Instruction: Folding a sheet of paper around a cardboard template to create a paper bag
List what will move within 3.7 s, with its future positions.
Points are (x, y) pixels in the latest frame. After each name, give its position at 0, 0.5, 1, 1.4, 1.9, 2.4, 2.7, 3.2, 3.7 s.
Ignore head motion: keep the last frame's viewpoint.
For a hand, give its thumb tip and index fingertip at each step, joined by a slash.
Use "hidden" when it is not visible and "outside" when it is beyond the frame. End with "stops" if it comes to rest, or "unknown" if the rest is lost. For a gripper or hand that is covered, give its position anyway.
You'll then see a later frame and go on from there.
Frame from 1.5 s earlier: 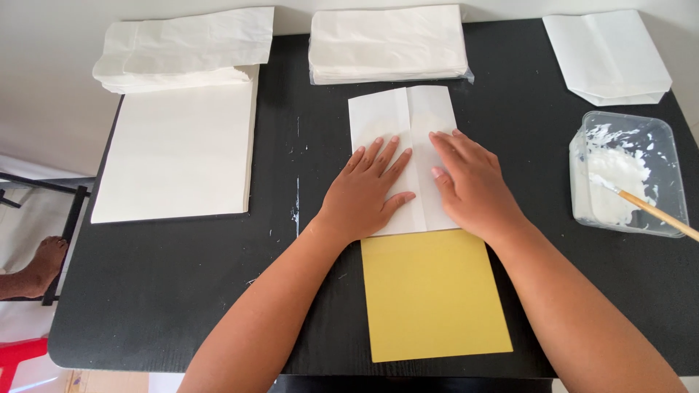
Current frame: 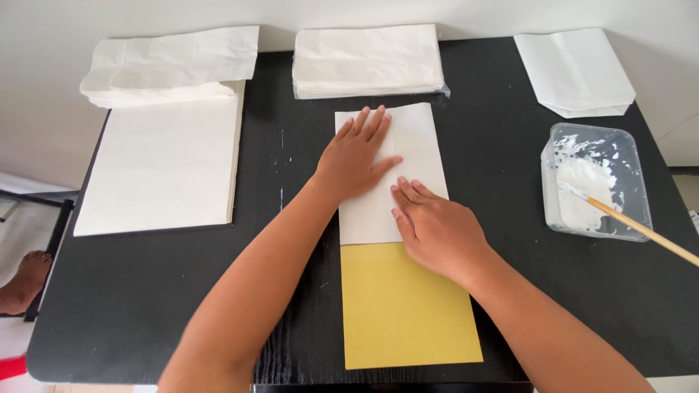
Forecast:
yellow cardboard template: (403, 270) (403, 270) (403, 270) (403, 270) (416, 276) (418, 274) (416, 272) (413, 276) (417, 270)
left hand: (400, 160)/(388, 120) (362, 237)/(363, 196) (364, 142)/(352, 110) (370, 291)/(355, 252) (382, 323)/(370, 277) (404, 391)/(414, 330) (388, 390)/(399, 333) (412, 374)/(409, 315) (397, 301)/(405, 279)
right hand: (397, 214)/(394, 194) (398, 217)/(394, 197) (401, 216)/(396, 194) (403, 218)/(396, 193) (409, 213)/(396, 179) (413, 202)/(409, 175) (427, 175)/(434, 154) (430, 184)/(432, 178) (664, 302)/(672, 292)

